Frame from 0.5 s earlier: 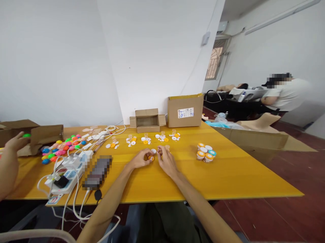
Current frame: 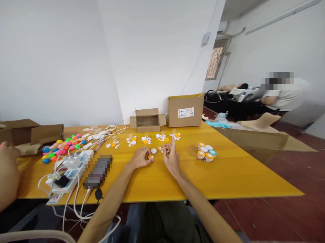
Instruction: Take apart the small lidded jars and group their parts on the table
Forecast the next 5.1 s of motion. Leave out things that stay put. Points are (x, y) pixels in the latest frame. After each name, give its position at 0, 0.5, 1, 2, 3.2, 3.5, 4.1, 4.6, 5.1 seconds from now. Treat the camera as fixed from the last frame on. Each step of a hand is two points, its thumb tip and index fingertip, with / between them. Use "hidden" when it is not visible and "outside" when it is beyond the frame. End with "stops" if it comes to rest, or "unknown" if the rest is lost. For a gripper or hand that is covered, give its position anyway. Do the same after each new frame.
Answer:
right hand: (165, 148)/(171, 135) (158, 153)/(155, 150) (156, 158)/(152, 159) (154, 157)/(151, 159) (155, 159)/(152, 159) (156, 158)/(154, 160) (155, 158)/(154, 158) (160, 157)/(158, 158) (158, 156)/(156, 158)

